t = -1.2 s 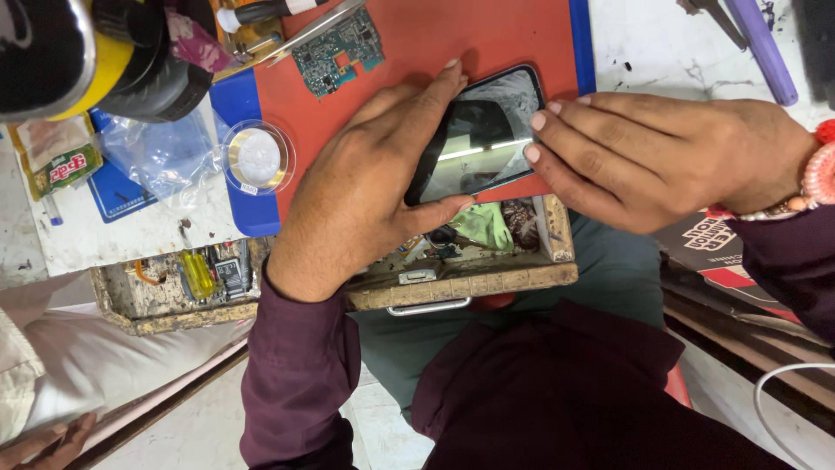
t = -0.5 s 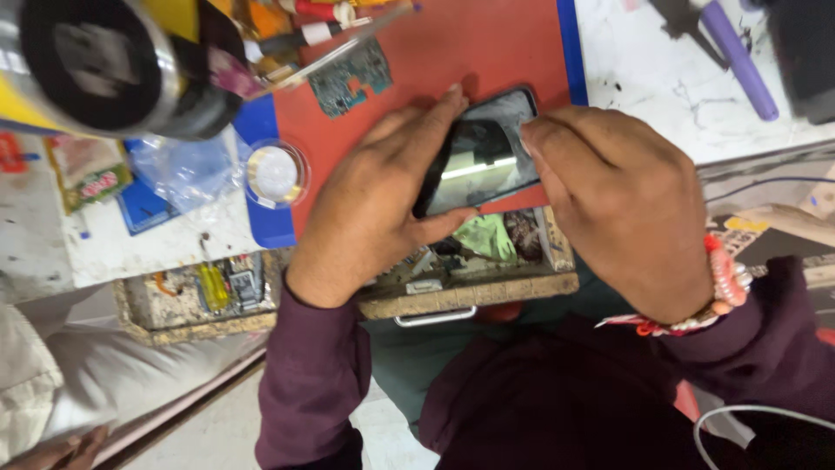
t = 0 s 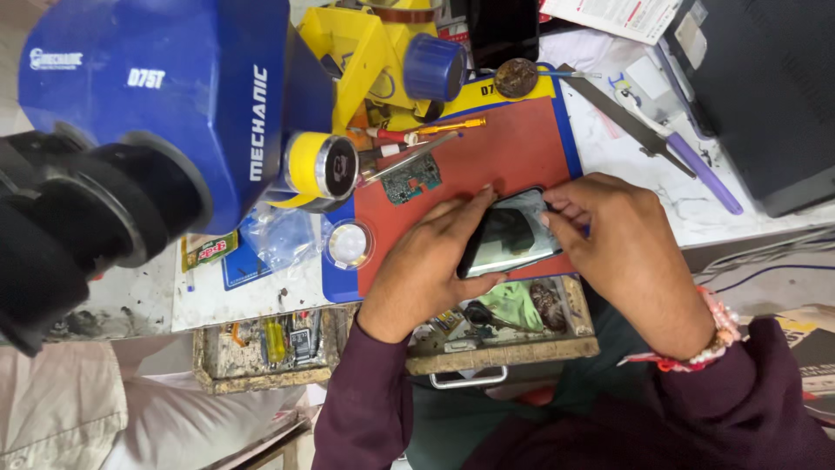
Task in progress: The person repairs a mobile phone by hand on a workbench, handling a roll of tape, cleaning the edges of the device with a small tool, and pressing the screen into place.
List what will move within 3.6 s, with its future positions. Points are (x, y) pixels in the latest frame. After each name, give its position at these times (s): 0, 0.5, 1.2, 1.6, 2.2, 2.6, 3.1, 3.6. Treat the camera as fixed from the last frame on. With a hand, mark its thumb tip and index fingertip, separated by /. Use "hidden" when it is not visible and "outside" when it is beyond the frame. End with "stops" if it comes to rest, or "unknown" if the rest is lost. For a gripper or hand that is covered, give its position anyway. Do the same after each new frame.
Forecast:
small thin metal blade: hidden hidden hidden hidden (551, 209) (596, 204) stops
right hand: (548, 219)/(552, 194) (558, 205)/(566, 184) (556, 206)/(565, 194) (560, 207)/(560, 206) (567, 203)/(563, 190) (598, 186)/(598, 180) (602, 181)/(591, 164) (549, 205)/(547, 182)

